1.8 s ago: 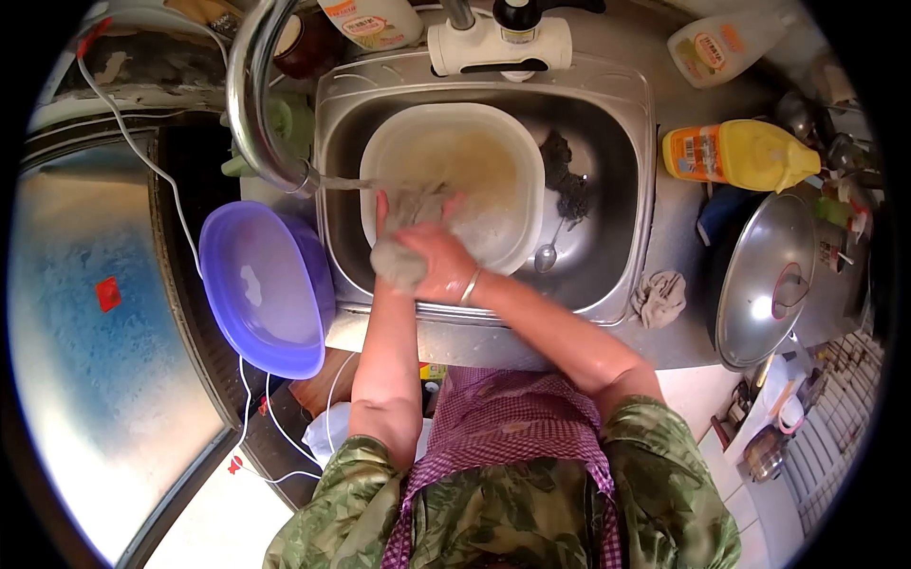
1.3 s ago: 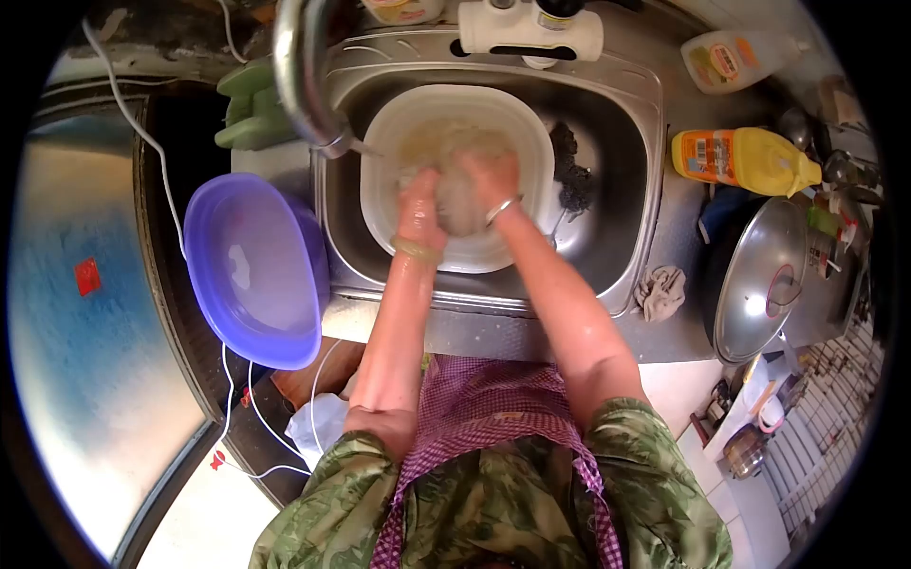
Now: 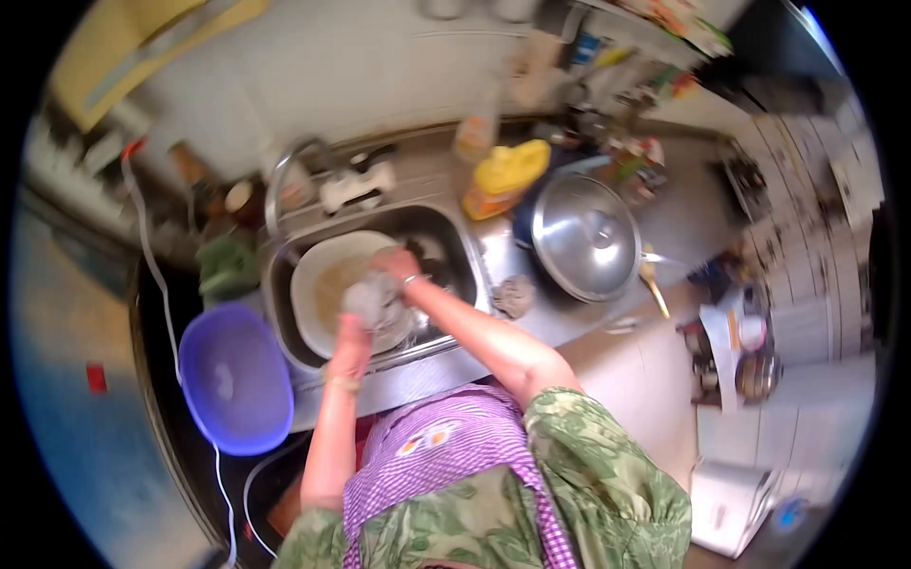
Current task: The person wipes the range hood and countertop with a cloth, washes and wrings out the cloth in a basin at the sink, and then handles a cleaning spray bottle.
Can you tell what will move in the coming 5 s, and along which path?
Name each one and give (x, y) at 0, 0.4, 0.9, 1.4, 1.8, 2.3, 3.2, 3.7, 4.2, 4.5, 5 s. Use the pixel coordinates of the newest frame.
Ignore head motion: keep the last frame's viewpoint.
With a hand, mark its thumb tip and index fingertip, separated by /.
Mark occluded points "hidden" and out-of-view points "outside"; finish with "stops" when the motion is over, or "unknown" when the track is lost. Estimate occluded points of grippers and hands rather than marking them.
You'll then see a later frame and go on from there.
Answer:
grey dishcloth: (372, 297) (372, 312) (389, 311) (375, 308) (380, 294) (389, 300) (394, 298) (387, 275) (403, 285) (406, 286) (399, 277)
left hand: (359, 313)/(372, 292) (389, 310)/(393, 286) (403, 306)/(403, 298) (349, 304)/(407, 301) (417, 322)/(420, 320) (393, 301)/(420, 299) (430, 304)/(426, 302) (427, 290)/(400, 268) (369, 297)/(416, 283) (389, 321)/(412, 313) (408, 291)/(406, 291)
right hand: (370, 267)/(376, 263) (359, 258)/(368, 243) (379, 242)/(379, 255) (389, 263)/(366, 247) (360, 257)/(360, 234) (401, 229)/(374, 245) (342, 246)/(348, 238) (365, 230)/(373, 230) (411, 221)/(377, 205) (357, 233)/(357, 237) (356, 259)/(357, 250)

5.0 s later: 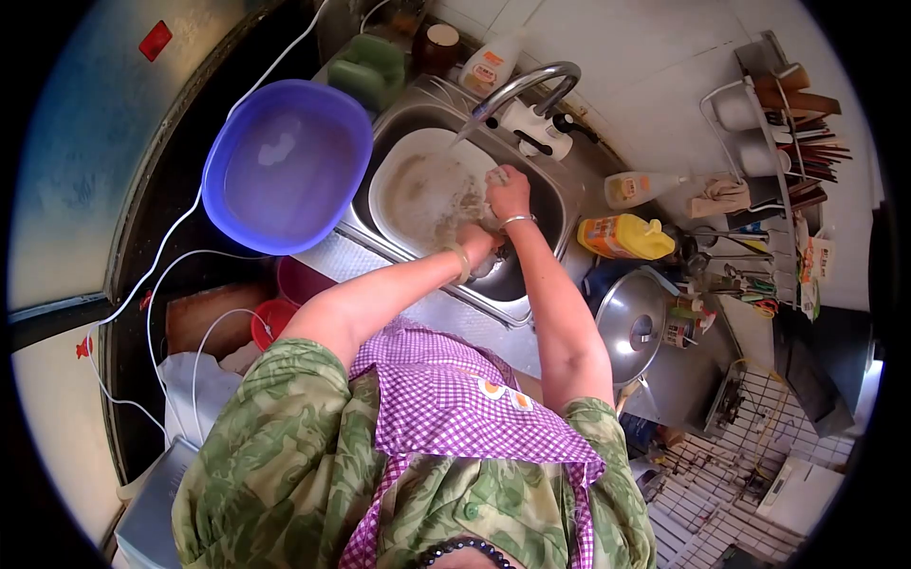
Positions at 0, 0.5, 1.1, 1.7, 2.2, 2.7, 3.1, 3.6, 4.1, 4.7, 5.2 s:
grey dishcloth: (490, 220) (463, 226) (391, 228) (390, 232) (414, 210) (439, 198) (439, 198) (439, 198) (439, 198) hidden hidden
white plastic basin: (434, 193) (436, 196) (454, 192) (508, 198) (449, 195) stops
steel wool scourer: hidden hidden hidden hidden hidden (508, 220) (518, 233) (481, 265) (483, 201) (468, 237) (592, 353)
left hand: (502, 240)/(498, 239) (454, 250)/(450, 234) (392, 264)/(386, 244) (393, 265)/(386, 250) (429, 216)/(413, 209) (396, 266)/(398, 263) (421, 269)/(423, 265) (476, 278)/(506, 248) (487, 247)/(483, 236) (490, 281)/(478, 275) (626, 405)/(616, 406)
right hand: (487, 178)/(493, 172) (485, 201)/(488, 199) (494, 192)/(499, 188) (513, 179)/(515, 174) (494, 252)/(496, 250) (497, 239)/(507, 232) (529, 233)/(537, 230) (501, 282)/(501, 273) (535, 376)/(535, 368) (522, 464)/(518, 461) (528, 461)/(525, 459)

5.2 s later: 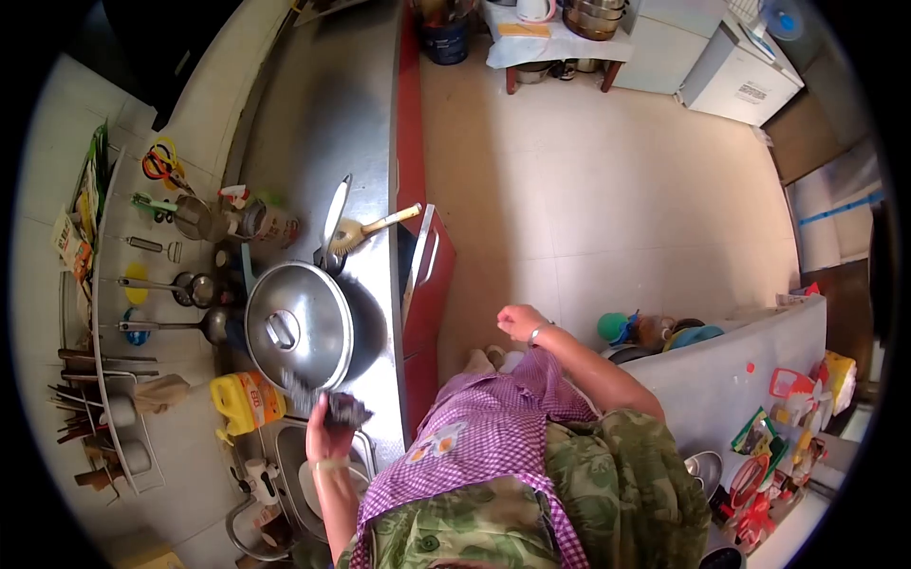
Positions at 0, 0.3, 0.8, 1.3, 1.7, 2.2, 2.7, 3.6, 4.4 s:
steel wool scourer: (327, 403) (308, 197) hidden hidden hidden hidden (290, 143) stops
orange spray bottle with white trigger: (794, 384) (794, 384) (794, 384) (794, 384) (794, 384) (785, 393) (789, 281) outside outside
left hand: (320, 399)/(333, 397) (289, 180)/(302, 182) (329, 105)/(332, 107) (458, 103)/(463, 105) (536, 112)/(536, 116) (564, 119)/(567, 125) (650, 147)/(639, 136) (516, 23)/(470, 3) outside
right hand: (499, 324)/(502, 320) (557, 308)/(558, 308) (649, 275)/(649, 275) (742, 325)/(741, 326) (772, 355)/(770, 371) (799, 393)/(795, 412) (789, 268)/(789, 273) outside outside

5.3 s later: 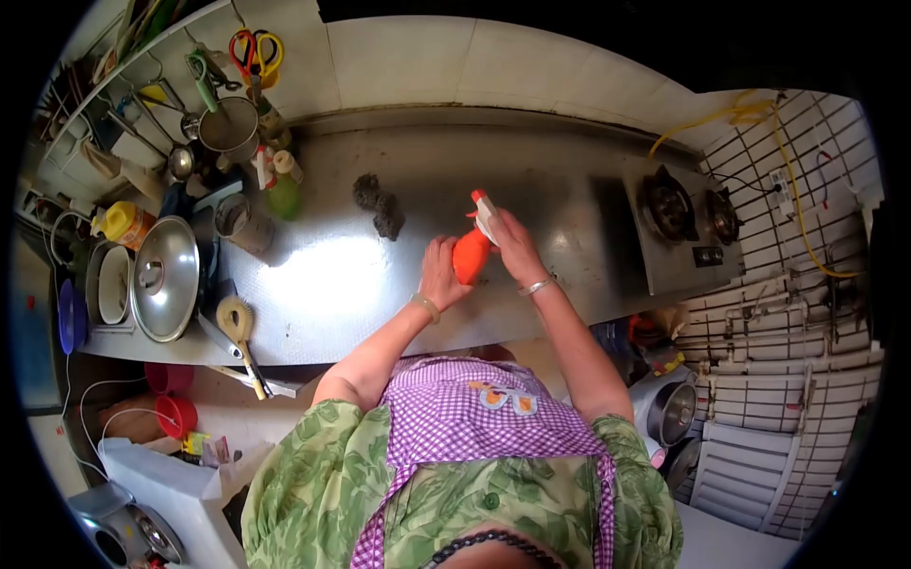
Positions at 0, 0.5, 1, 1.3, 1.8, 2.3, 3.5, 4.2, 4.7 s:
orange spray bottle with white trigger: (474, 245) (455, 245) (442, 253) (441, 250) (439, 251) (433, 251) (442, 251) (449, 249) (463, 256)
left hand: (471, 279)/(460, 240) (477, 265)/(466, 243) (476, 253)/(459, 241) (479, 253)/(466, 235) (468, 252)/(456, 243) (467, 255)/(457, 244) (474, 252)/(459, 243) (474, 258)/(453, 239) (470, 281)/(459, 250)
right hand: (491, 217)/(482, 206) (483, 240)/(456, 218) (451, 229)/(479, 253) (466, 219)/(478, 233) (473, 244)/(473, 223) (466, 233)/(460, 209) (454, 238)/(469, 230) (489, 240)/(503, 219) (454, 266)/(461, 220)

